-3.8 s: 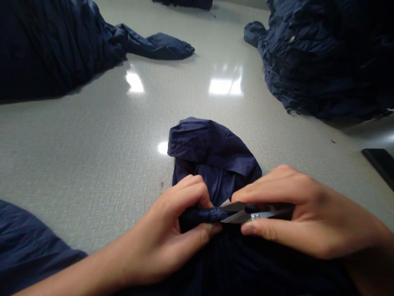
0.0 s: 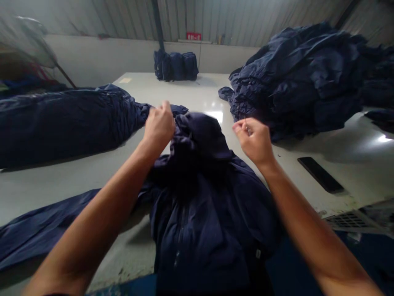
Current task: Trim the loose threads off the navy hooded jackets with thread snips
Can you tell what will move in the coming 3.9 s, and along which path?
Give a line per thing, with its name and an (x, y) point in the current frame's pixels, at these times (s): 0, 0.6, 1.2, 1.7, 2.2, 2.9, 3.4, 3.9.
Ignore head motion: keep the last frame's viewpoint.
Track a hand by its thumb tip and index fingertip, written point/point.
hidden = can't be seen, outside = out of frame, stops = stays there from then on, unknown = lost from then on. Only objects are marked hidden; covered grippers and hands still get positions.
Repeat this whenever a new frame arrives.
metal thread snips: (247, 129) (191, 213) outside (232, 226) (236, 261) (274, 262) (290, 248) (271, 272)
navy hooded jacket: (206, 210) (203, 201) (204, 204) (188, 221) (189, 205) (190, 210) (188, 218) (191, 226)
left hand: (180, 132)/(181, 114) (55, 205)/(35, 197) (327, 242)/(317, 222) (124, 278)/(126, 275) outside/(159, 264) outside/(129, 287) outside/(106, 255) outside
right hand: (236, 133)/(239, 147) (187, 215)/(182, 212) outside (225, 226)/(217, 223) (233, 260)/(225, 237) (269, 261)/(254, 237) (275, 239)/(255, 218) (273, 259)/(252, 248)

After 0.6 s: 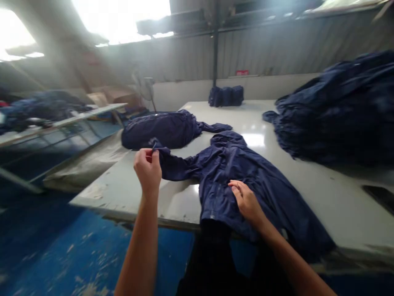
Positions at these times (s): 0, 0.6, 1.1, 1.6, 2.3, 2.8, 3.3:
metal thread snips: (237, 189) outside (270, 203) (271, 241) (314, 260) (327, 232) (308, 262)
navy hooded jacket: (246, 185) (249, 183) (236, 189) (233, 188) (234, 191) (236, 188) (233, 202)
left hand: (172, 159)/(166, 154) (384, 253)/(374, 235) (201, 201)/(196, 207) (207, 235)/(210, 216) (188, 237)/(195, 216) (179, 215)/(189, 191) (177, 250)/(193, 232)
right hand: (235, 188)/(229, 187) outside (264, 200)/(258, 199) (268, 240)/(262, 221) (308, 260)/(292, 232) (313, 228)/(293, 203) (312, 256)/(289, 236)

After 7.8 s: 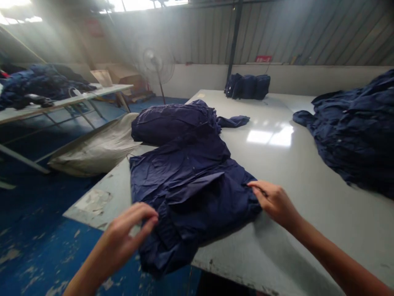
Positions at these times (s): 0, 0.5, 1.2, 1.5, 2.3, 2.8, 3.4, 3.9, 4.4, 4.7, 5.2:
metal thread snips: (262, 192) (302, 203) (373, 224) outside (315, 235) (296, 243) (308, 237) (304, 244) (302, 242) (300, 241) (301, 239)
navy hooded jacket: (191, 193) (284, 226) (274, 182) (292, 185) (292, 186) (278, 193) (279, 193) (274, 193) (270, 188) stops
left hand: (155, 222)/(159, 223) outside/(306, 289) (254, 184)/(254, 176) (346, 248)/(340, 241) (234, 215)/(234, 200) (280, 249)/(278, 234) (281, 236)/(277, 233) (281, 239)/(283, 241) (283, 243)/(288, 245) (282, 243)/(287, 246) (286, 245)/(288, 245)
right hand: (255, 193)/(244, 191) (368, 174)/(342, 166) (328, 184)/(312, 180) (378, 225)/(379, 233) (306, 232)/(297, 221) (288, 246)/(282, 232) (300, 240)/(294, 230) (304, 250)/(290, 231) (304, 247)/(288, 237) (302, 245)/(287, 236) (307, 244)/(293, 236)

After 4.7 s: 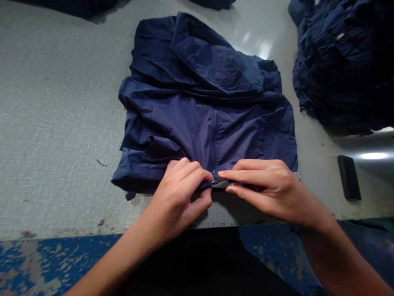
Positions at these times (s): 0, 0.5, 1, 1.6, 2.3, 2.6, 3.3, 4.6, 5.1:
metal thread snips: (229, 183) (231, 181) (199, 181) (148, 175) (136, 182) (132, 183) (129, 188) (161, 174) (166, 152)
navy hooded jacket: (209, 109) (210, 108) (216, 126) (198, 128) (196, 136) (188, 126) (179, 117) (192, 123) (203, 133)
left hand: (207, 185)/(212, 188) (211, 187)/(214, 187) (118, 204)/(115, 183) (111, 198)/(102, 179) (112, 189)/(113, 193) (111, 185)/(108, 189) (109, 187)/(103, 190) (110, 196)/(118, 186) (97, 191)/(87, 169)
right hand: (230, 186)/(213, 180) (236, 186)/(221, 180) (189, 185)/(188, 177) (141, 186)/(136, 173) (111, 196)/(123, 177) (123, 194)/(125, 182) (130, 193)/(121, 182) (153, 177)/(154, 166) (156, 155)/(160, 154)

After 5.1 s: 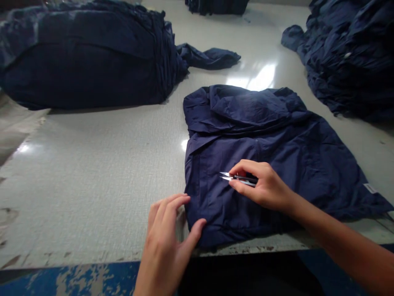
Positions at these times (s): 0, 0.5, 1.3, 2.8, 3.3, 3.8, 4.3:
metal thread snips: (238, 178) (242, 169) (349, 195) (310, 195) (316, 194) (324, 182) (328, 199)
navy hooded jacket: (268, 160) (268, 160) (293, 163) (292, 161) (290, 158) (284, 160) (272, 157)
left hand: (198, 216)/(191, 199) (188, 204)/(190, 199) (244, 236)/(246, 227) (270, 195)/(268, 206) (302, 217)/(288, 191) (306, 201)/(295, 186) (286, 203)/(292, 201)
right hand: (231, 182)/(233, 181) (232, 171)/(234, 173) (341, 209)/(330, 200) (306, 212)/(300, 208) (307, 207)/(299, 207) (312, 194)/(308, 194) (326, 210)/(323, 203)

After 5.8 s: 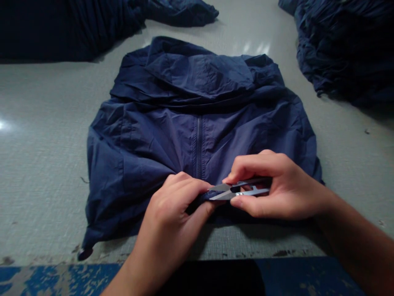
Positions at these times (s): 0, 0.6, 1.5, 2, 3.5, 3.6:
metal thread snips: (237, 190) (236, 190) (236, 190) (238, 191) (360, 227) (346, 215)
navy hooded jacket: (202, 136) (202, 135) (201, 135) (201, 134) (186, 142) (186, 142)
left hand: (211, 195)/(215, 200) (209, 195)/(218, 198) (212, 195)/(218, 198) (213, 195)/(219, 197) (169, 174)/(163, 181) (168, 171)/(163, 181)
right hand: (230, 204)/(234, 197) (229, 204)/(234, 199) (227, 202)/(235, 200) (231, 200)/(234, 200) (351, 214)/(337, 206) (340, 205)/(329, 199)

